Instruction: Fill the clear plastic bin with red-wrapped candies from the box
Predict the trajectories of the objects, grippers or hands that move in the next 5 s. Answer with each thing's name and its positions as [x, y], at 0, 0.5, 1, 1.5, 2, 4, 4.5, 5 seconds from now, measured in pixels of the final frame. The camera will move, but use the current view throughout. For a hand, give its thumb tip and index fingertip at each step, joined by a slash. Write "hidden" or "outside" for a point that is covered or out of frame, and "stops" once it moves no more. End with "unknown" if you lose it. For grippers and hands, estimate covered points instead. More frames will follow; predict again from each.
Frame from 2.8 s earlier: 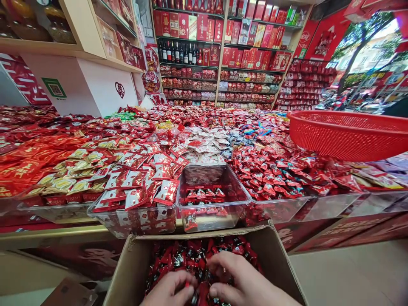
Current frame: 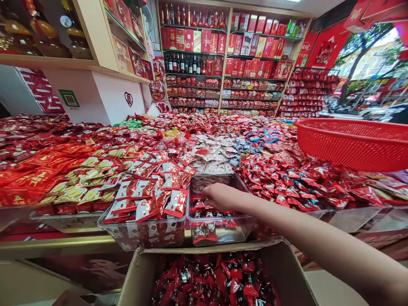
red-and-black wrapped candy: hidden hidden [208, 286] [210, 261] [211, 273] hidden hidden hidden

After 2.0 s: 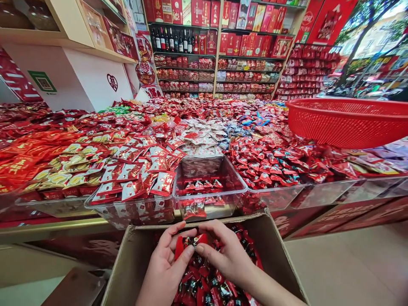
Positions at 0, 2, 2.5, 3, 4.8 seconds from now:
left hand: [193, 245]/[184, 224] [182, 305]/[189, 296] unknown
right hand: [200, 250]/[198, 237] [212, 195]/[206, 198] [202, 187]/[198, 189] [203, 253]/[211, 260] unknown

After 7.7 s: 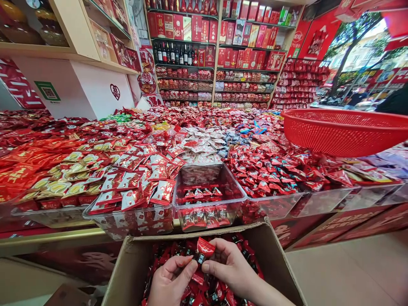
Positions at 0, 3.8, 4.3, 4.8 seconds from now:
right hand: [204, 271]/[203, 257] [199, 208]/[193, 211] [196, 196]/[190, 197] [222, 279]/[215, 248]

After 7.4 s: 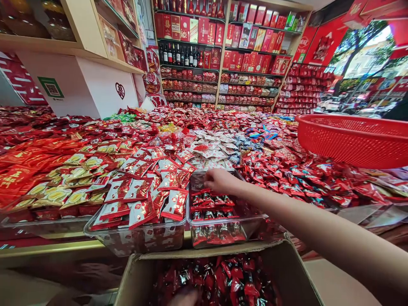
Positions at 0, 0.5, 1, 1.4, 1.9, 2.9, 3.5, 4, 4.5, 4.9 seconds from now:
red-and-black wrapped candy: hidden hidden [217, 293] [221, 270] [216, 279] hidden hidden hidden hidden hidden

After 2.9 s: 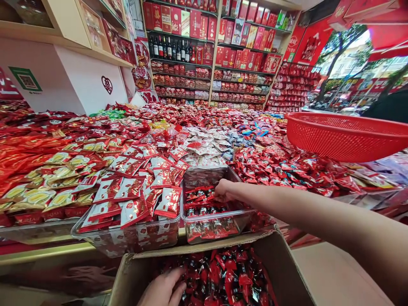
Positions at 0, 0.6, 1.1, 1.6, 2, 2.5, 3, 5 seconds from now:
left hand: [184, 284]/[190, 277] [181, 298]/[188, 287] outside/[182, 294] outside/[171, 290] outside/[194, 293] [225, 275]/[234, 281] [217, 275]/[219, 268] unknown

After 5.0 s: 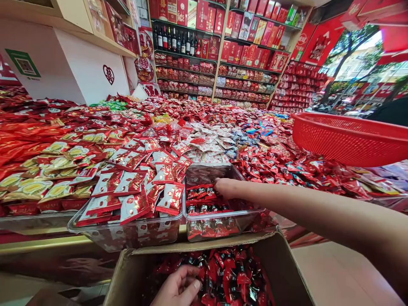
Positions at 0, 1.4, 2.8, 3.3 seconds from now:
right hand: [225, 196]/[222, 194] outside/[236, 295] [247, 291]/[233, 282] [227, 180]/[226, 182]

